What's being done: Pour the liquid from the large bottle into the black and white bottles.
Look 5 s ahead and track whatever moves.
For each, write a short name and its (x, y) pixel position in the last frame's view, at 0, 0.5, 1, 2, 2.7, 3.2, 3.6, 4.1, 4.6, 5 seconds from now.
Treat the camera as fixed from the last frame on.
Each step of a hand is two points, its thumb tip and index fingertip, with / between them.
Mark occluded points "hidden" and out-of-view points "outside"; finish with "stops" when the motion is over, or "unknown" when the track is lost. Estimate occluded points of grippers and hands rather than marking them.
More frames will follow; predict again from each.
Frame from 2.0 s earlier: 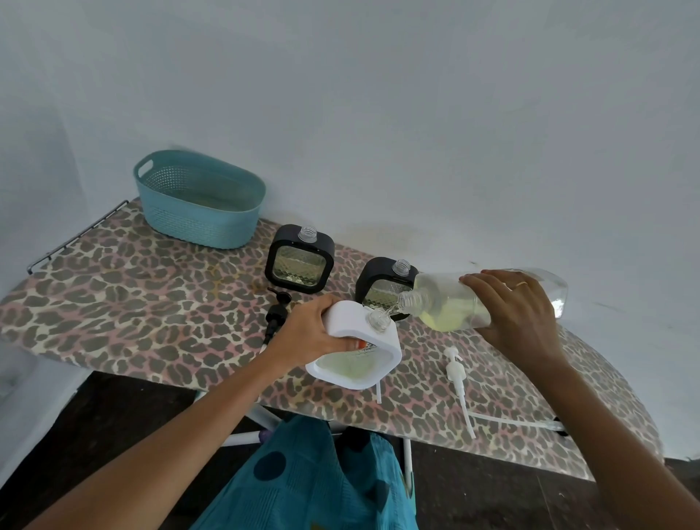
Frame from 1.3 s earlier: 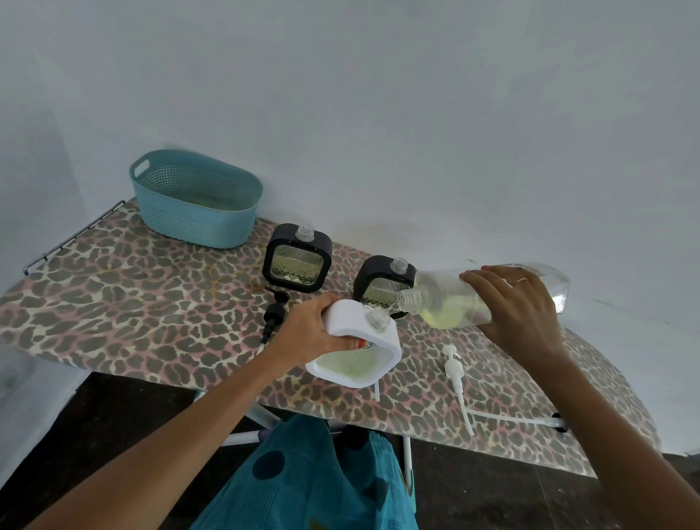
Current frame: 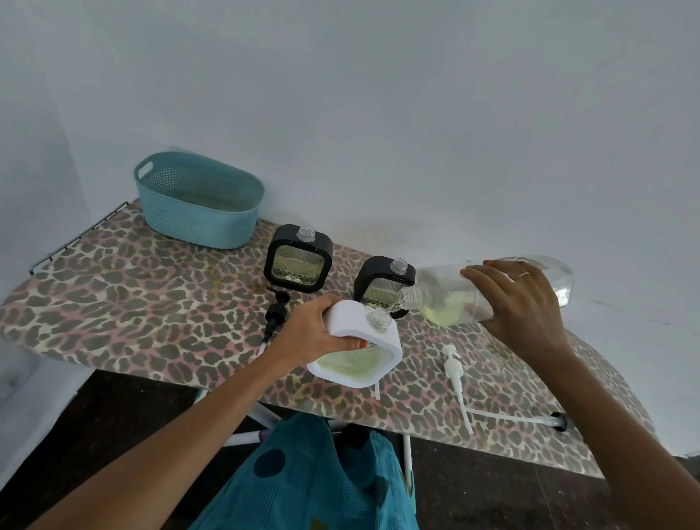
large clear plastic bottle: (487, 291) (487, 289) (488, 288) (486, 283) (487, 279) (486, 274) (487, 272) (487, 273) (492, 274) (493, 286)
white square dispenser bottle: (357, 345) (355, 345) (357, 345) (357, 347) (359, 348) (361, 348) (360, 348) (364, 349) (371, 350) (374, 350)
left hand: (362, 342)/(350, 305) (361, 342)/(350, 307) (362, 344)/(351, 307) (363, 345)/(351, 306) (365, 345)/(354, 306) (367, 344)/(354, 305) (367, 346)/(353, 308) (368, 347)/(355, 307) (375, 348)/(364, 310) (378, 350)/(365, 312)
right hand: (470, 297)/(468, 269) (474, 295)/(468, 270) (477, 293)/(469, 271) (474, 287)/(462, 269) (480, 284)/(461, 271) (480, 275)/(455, 269) (483, 271)/(453, 267) (487, 271)/(453, 269) (489, 266)/(458, 270) (484, 284)/(462, 275)

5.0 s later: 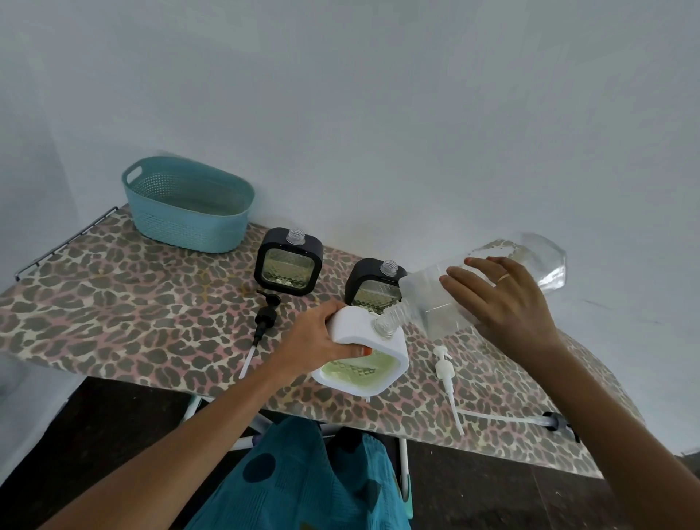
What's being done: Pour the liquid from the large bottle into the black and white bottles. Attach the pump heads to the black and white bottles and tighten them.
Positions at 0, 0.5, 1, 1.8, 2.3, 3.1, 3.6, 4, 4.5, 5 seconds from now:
large clear plastic bottle: (479, 286) (490, 326) (538, 346) (530, 329) (530, 328) (527, 334) stops
white square dispenser bottle: (362, 352) (389, 352) (456, 318) stops
left hand: (366, 351)/(354, 313) (400, 354)/(387, 314) (458, 314)/(449, 289) (456, 315)/(447, 291) (456, 320)/(447, 294) (462, 316)/(438, 278) (454, 320)/(430, 277) (349, 291)/(333, 252) (275, 253)/(257, 218) (280, 249)/(274, 225)
right hand: (471, 284)/(449, 276) (470, 340)/(487, 302) (525, 343)/(561, 325) (532, 327)/(553, 313) (535, 331)/(550, 314) (539, 345)/(566, 327) (502, 362)/(524, 347) (400, 328)/(418, 309) (272, 300)/(292, 286) (251, 306)/(266, 303)

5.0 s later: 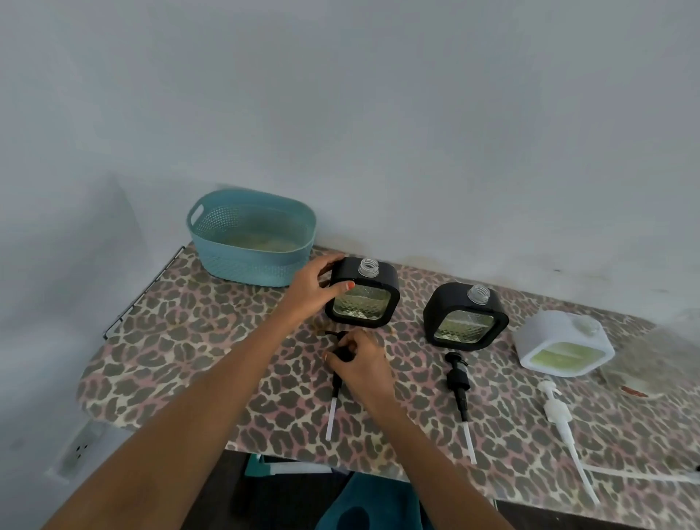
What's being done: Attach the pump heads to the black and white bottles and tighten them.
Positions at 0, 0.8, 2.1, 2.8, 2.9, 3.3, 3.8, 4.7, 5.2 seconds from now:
black pump head with short tube: (342, 355) (405, 193) (370, 262) stops
right hand: (326, 349)/(341, 342) (393, 192)/(411, 183) (365, 270)/(371, 245) (367, 271)/(368, 248) (364, 271)/(368, 254) (358, 269)/(370, 246) (351, 264)/(376, 250) (361, 268)/(370, 259) (354, 260)/(371, 261)

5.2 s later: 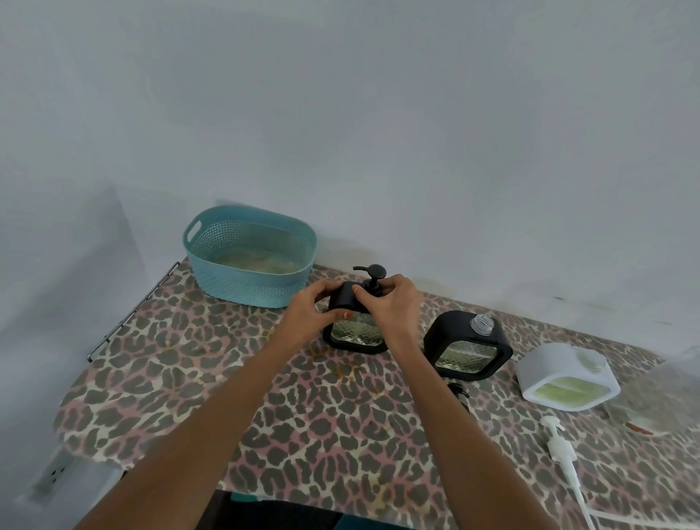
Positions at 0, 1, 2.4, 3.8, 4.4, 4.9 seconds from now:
black pump head with short tube: (462, 401) (462, 401) (455, 415) (511, 289) (485, 318) (487, 317)
left hand: (350, 314)/(342, 285) (351, 311)/(346, 290) (475, 342)/(463, 308) stops
right hand: (355, 285)/(372, 286) (420, 323)/(432, 320) (450, 404)/(458, 411) (506, 291)/(518, 280) (476, 325)/(489, 314) (471, 321)/(493, 314)

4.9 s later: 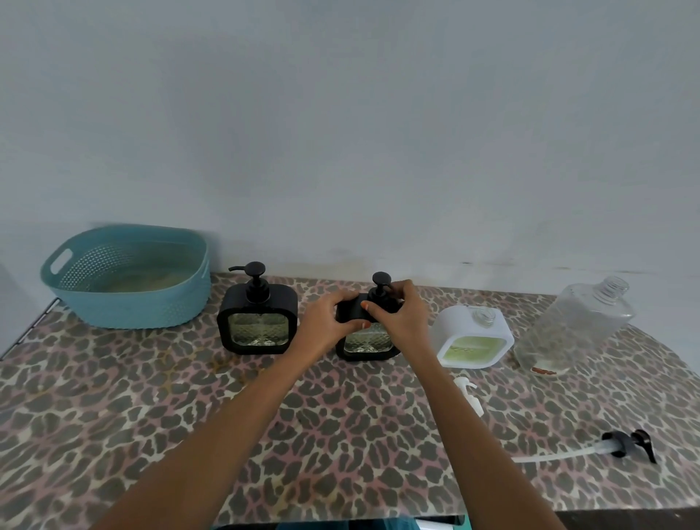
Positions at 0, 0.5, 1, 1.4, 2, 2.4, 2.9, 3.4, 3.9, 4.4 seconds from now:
left hand: (369, 320)/(358, 290) (370, 321)/(358, 291) (368, 320)/(358, 290) (367, 320)/(358, 291) (368, 318)/(357, 289) (366, 319)/(357, 289) (366, 319)/(357, 291) (369, 319)/(365, 302) (454, 344)/(451, 318) (471, 334)/(455, 298)
right hand: (366, 301)/(385, 289) (369, 302)/(383, 290) (373, 305)/(376, 289) (363, 302)/(374, 281) (367, 304)/(379, 291) (363, 298)/(382, 291) (364, 301)/(381, 290) (421, 316)/(427, 315) (486, 370)/(490, 370) (456, 390)/(468, 391)

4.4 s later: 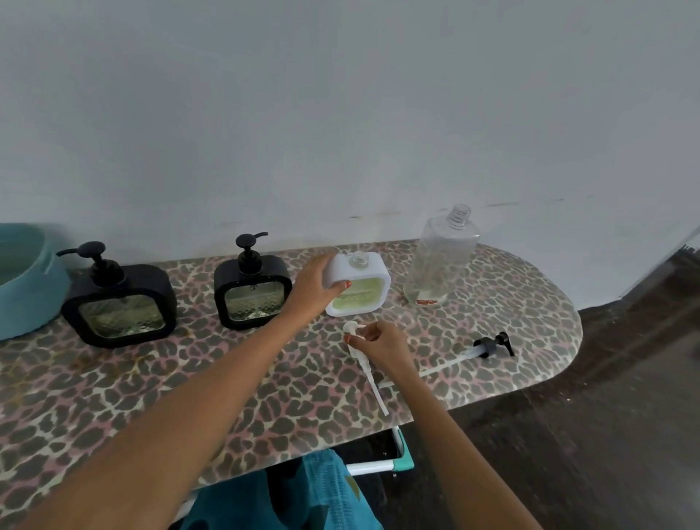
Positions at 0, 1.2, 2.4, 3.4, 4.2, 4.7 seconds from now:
white pump head with tube: (357, 346) (393, 194) (364, 257) stops
right hand: (346, 334)/(361, 333) (385, 186)/(402, 185) (347, 266)/(371, 244) (354, 265)/(366, 248) (341, 263)/(363, 247) (346, 264)/(365, 249)

